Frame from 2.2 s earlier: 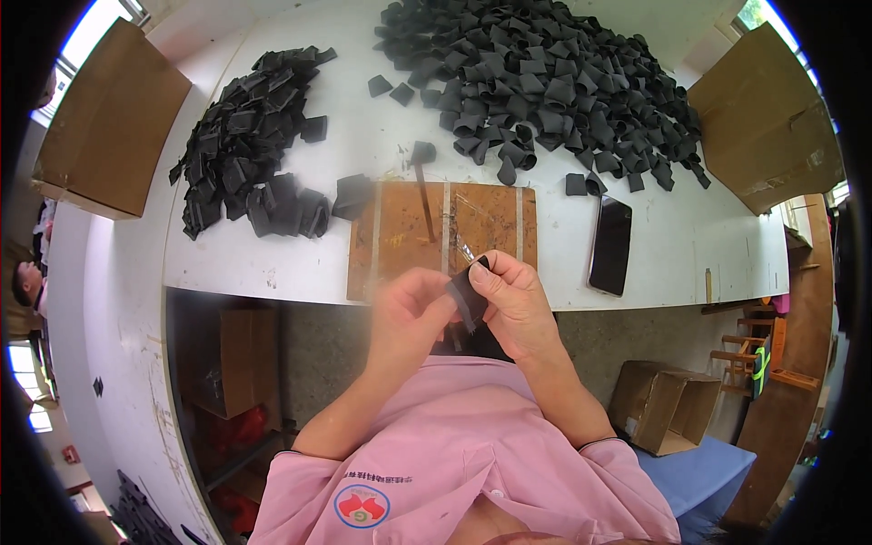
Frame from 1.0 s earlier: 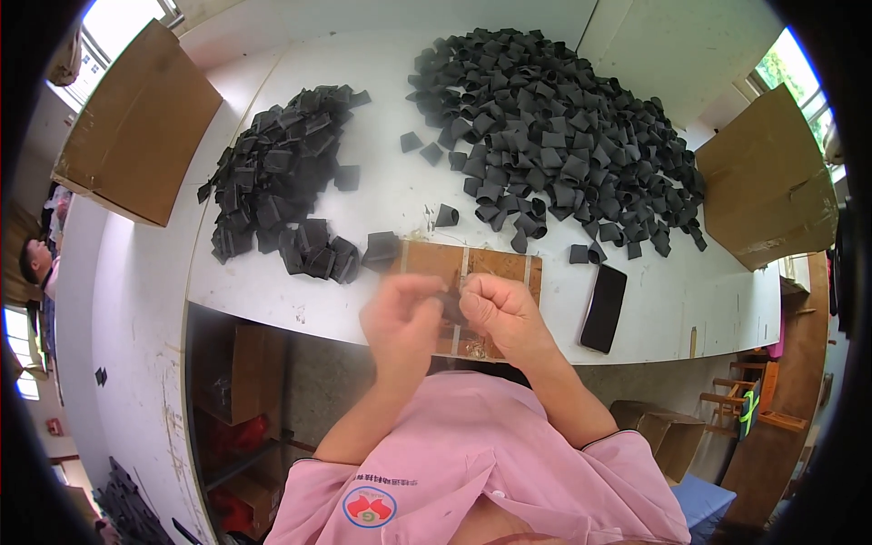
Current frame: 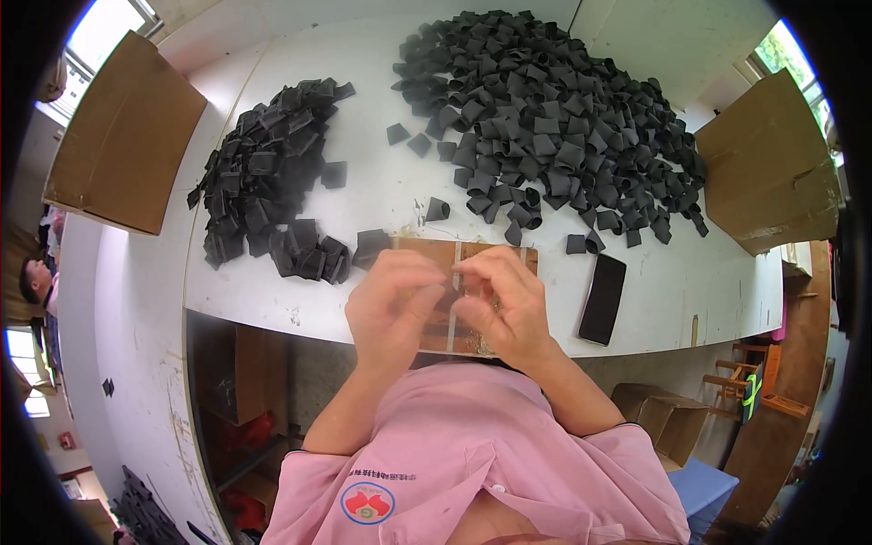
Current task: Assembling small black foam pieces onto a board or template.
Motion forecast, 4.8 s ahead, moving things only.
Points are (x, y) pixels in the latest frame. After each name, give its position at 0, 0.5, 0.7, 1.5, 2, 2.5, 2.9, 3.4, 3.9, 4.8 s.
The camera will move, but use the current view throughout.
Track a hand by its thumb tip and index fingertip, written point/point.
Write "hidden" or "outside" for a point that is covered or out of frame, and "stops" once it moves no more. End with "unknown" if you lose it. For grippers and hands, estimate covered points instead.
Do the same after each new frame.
black fabric sleeve piece: (448, 290) (425, 293) (424, 285) hidden hidden hidden hidden hidden hidden hidden
black fabric sleeve piece: (334, 174) (334, 174) (334, 174) (355, 200) (370, 218) (444, 298) (451, 297) (437, 310) (435, 292) (429, 286)
left hand: (442, 295)/(446, 280) (389, 289)/(392, 291) (398, 283)/(399, 278) (354, 174)/(339, 172) (352, 214)/(353, 217) (441, 314)/(440, 311) (438, 299)/(429, 291) (410, 300)/(404, 285) (413, 283)/(424, 259) (393, 278)/(398, 280)
right hand: (456, 292)/(466, 269) (459, 301)/(456, 286) (456, 295)/(454, 283) (512, 244)/(495, 256) (453, 317)/(452, 315) (453, 321)/(461, 309) (474, 295)/(473, 287) (456, 301)/(452, 315) (442, 274)/(443, 290) (452, 305)/(457, 260)

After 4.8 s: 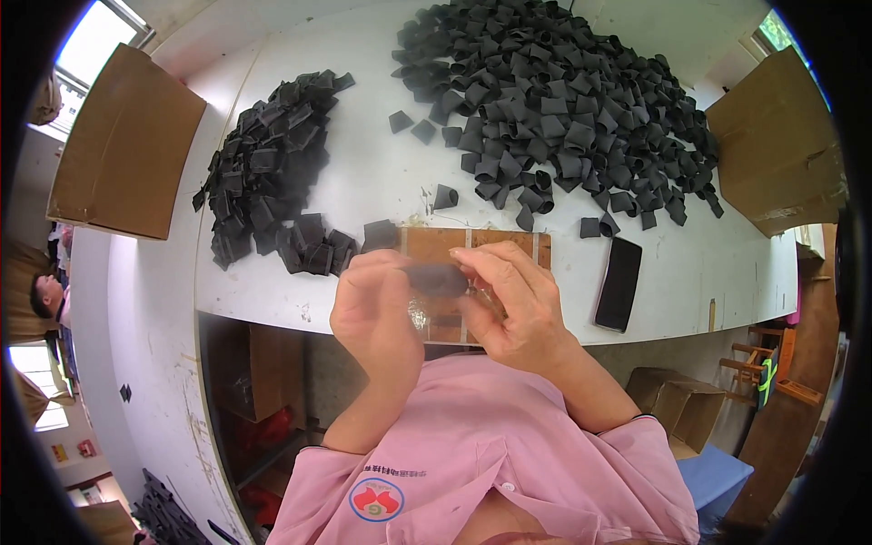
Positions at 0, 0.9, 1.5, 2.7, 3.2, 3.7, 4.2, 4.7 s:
black fabric sleeve piece: (380, 234) (380, 234) (380, 234) (387, 238) (468, 300) (481, 310) (469, 297) (459, 295)
left hand: (397, 273)/(402, 275) (402, 289)/(404, 286) (430, 285)/(428, 275) (363, 237)/(363, 233) (452, 301)/(453, 297) (464, 316)/(462, 306) (458, 310)/(457, 302) (450, 303)/(442, 290)
right hand: (461, 298)/(464, 252) (455, 288)/(455, 273) (461, 291)/(457, 272) (488, 288)/(484, 289) (461, 311)/(464, 298) (487, 286)/(479, 295) (480, 288)/(493, 278) (475, 290)/(479, 282)

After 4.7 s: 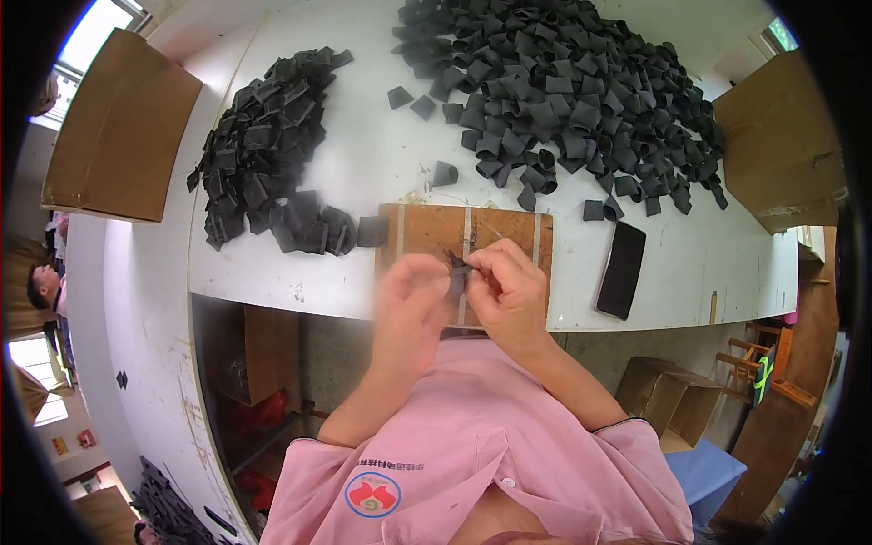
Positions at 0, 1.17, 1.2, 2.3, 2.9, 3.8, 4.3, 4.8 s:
black fabric sleeve piece: (456, 275) (434, 251) (434, 252) (417, 255) (421, 260) hidden hidden hidden
black fabric sleeve piece: (372, 232) (372, 232) (372, 232) (372, 232) (372, 232) (376, 226) (449, 285) (449, 279)
small metal hand tool: hidden hidden hidden hidden hidden (480, 228) (477, 248) (474, 268)
left hand: (447, 283)/(439, 269) (398, 253)/(409, 233) (395, 248)/(406, 228) (376, 245)/(386, 246) (386, 255)/(392, 254) (373, 234)/(364, 227) (436, 287)/(439, 279) (440, 279)/(440, 281)
right hand: (474, 270)/(478, 261) (445, 225)/(452, 254) (446, 219)/(451, 248) (430, 283)/(449, 249) (442, 268)/(459, 262) (486, 245)/(480, 252) (439, 303)/(451, 285) (472, 300)/(474, 287)

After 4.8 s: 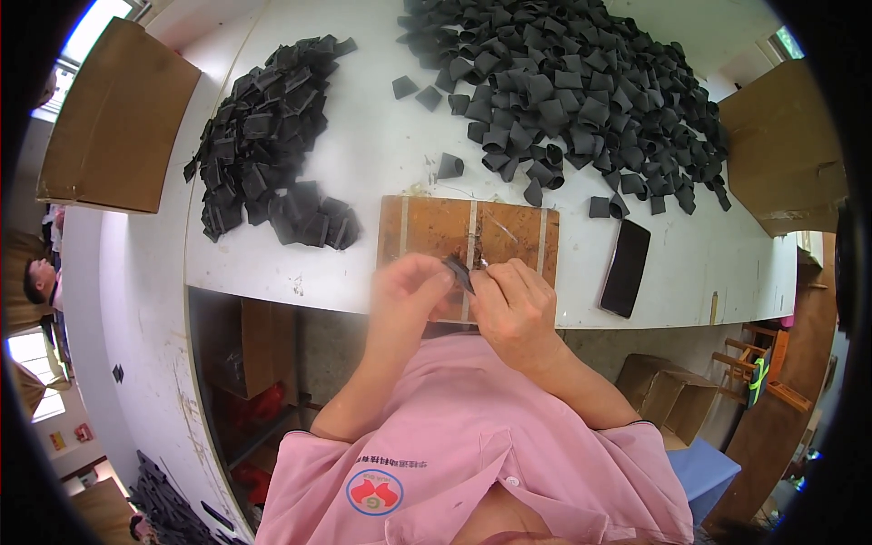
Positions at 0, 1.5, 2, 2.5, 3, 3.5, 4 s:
black fabric sleeve piece: (459, 274) (441, 253) (463, 258) (457, 258) (439, 256) hidden hidden
black fabric sleeve piece: hidden hidden hidden hidden hidden (336, 217) (379, 207)
left hand: (448, 274)/(447, 276) (405, 250)/(416, 227) (457, 259)/(450, 229) (446, 254)/(450, 245) (401, 249)/(409, 252) (387, 239)/(367, 220) (375, 233)/(376, 220)
right hand: (480, 295)/(483, 282) (455, 221)/(462, 252) (454, 279)/(478, 237) (448, 273)/(464, 243) (464, 263)/(468, 248) (531, 181)/(511, 190) (479, 278)/(478, 280)

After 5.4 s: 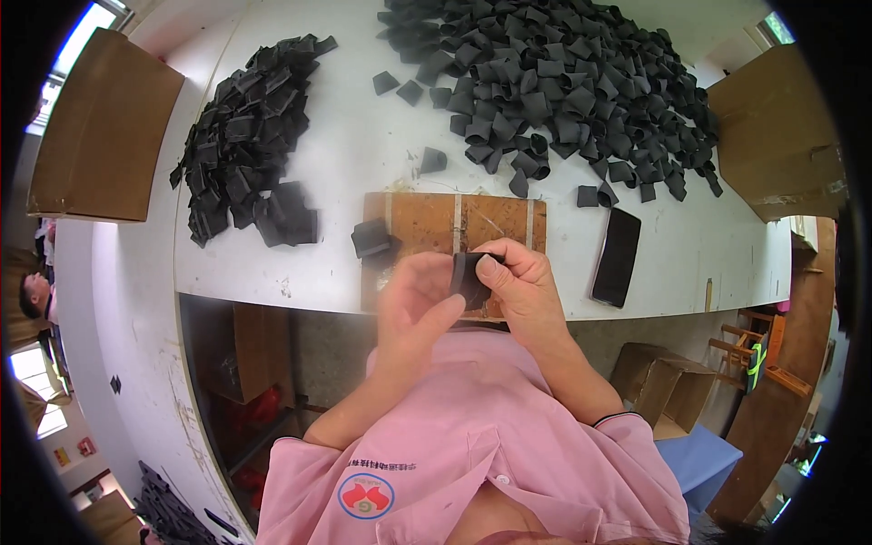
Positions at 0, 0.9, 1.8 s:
black fabric sleeve piece: (471, 278) (447, 258) (428, 260)
left hand: (463, 301)/(445, 260) (429, 272)/(429, 270) (396, 245)/(411, 221)
right hand: (484, 260)/(475, 265) (455, 266)/(459, 261) (442, 223)/(445, 252)

